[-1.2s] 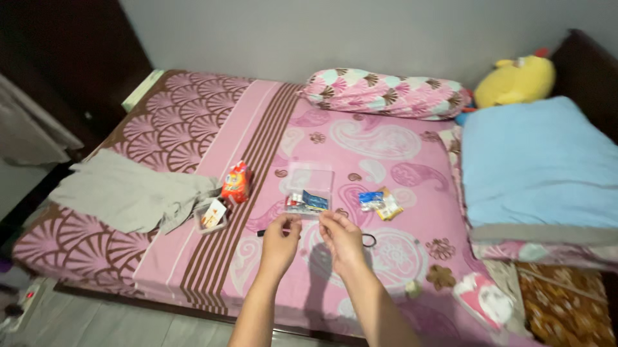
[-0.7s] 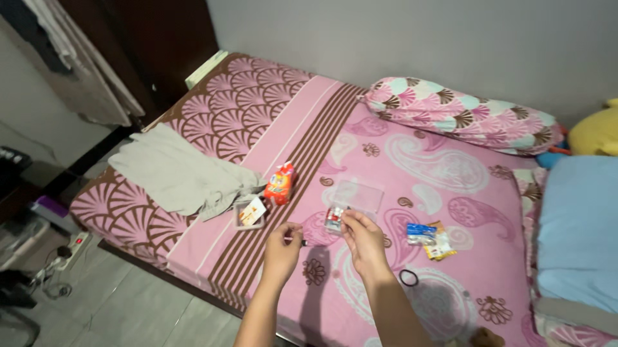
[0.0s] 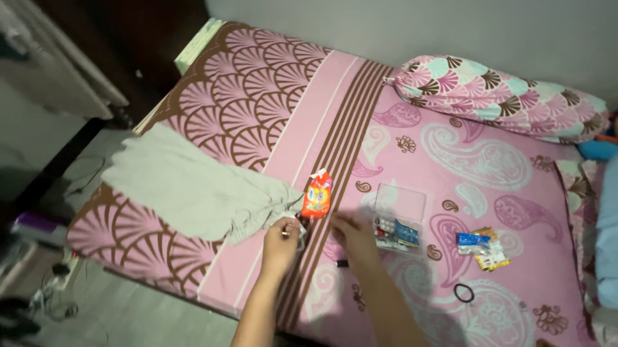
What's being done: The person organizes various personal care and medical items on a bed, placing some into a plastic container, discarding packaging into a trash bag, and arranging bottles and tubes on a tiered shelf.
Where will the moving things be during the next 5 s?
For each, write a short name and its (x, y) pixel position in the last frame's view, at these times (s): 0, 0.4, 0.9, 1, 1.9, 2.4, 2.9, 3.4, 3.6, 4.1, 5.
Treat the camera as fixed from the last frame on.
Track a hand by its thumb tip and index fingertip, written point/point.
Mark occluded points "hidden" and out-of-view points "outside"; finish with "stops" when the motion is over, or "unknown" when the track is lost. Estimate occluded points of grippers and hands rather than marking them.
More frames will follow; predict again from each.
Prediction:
clear plastic medicine box with hinged lid: (398, 226) (398, 226) (398, 226) (398, 226) (409, 220) (481, 195) (525, 192) (544, 202) (547, 205) (553, 206) (547, 206)
dark blue foil medicine strips with yellow edge: (407, 232) (407, 232) (407, 232) (407, 232) (407, 232) (481, 212) (522, 206) (544, 216) (549, 220) (557, 220) (548, 217)
left hand: (294, 227)/(299, 226) (323, 211)/(325, 208) (371, 227)/(371, 224) (376, 233)/(375, 231) (385, 217)/(380, 212) (455, 199)/(441, 190) (487, 186)/(475, 179) (505, 190)/(486, 176) (507, 191)/(492, 182) (516, 190)/(513, 193) (505, 189)/(502, 190)
right hand: (337, 221)/(335, 218) (355, 226)/(354, 224) (411, 248)/(411, 245) (413, 254)/(413, 252) (439, 242)/(436, 246) (527, 240)/(521, 243) (587, 252)/(575, 258) (612, 274)/(596, 280) outside/(606, 283) outside outside/(617, 278)

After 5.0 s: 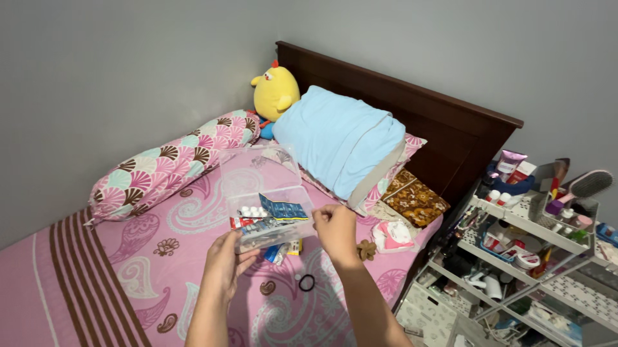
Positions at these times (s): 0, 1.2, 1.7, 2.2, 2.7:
dark blue foil medicine strips with yellow edge: (283, 209) hidden hidden (314, 197) (328, 202)
left hand: (236, 233)/(240, 232) (250, 237)/(244, 231) stops
right hand: (314, 210)/(315, 216) (296, 211)/(295, 195) (287, 224)/(295, 195) (317, 200)/(319, 199) (329, 198)/(342, 182)

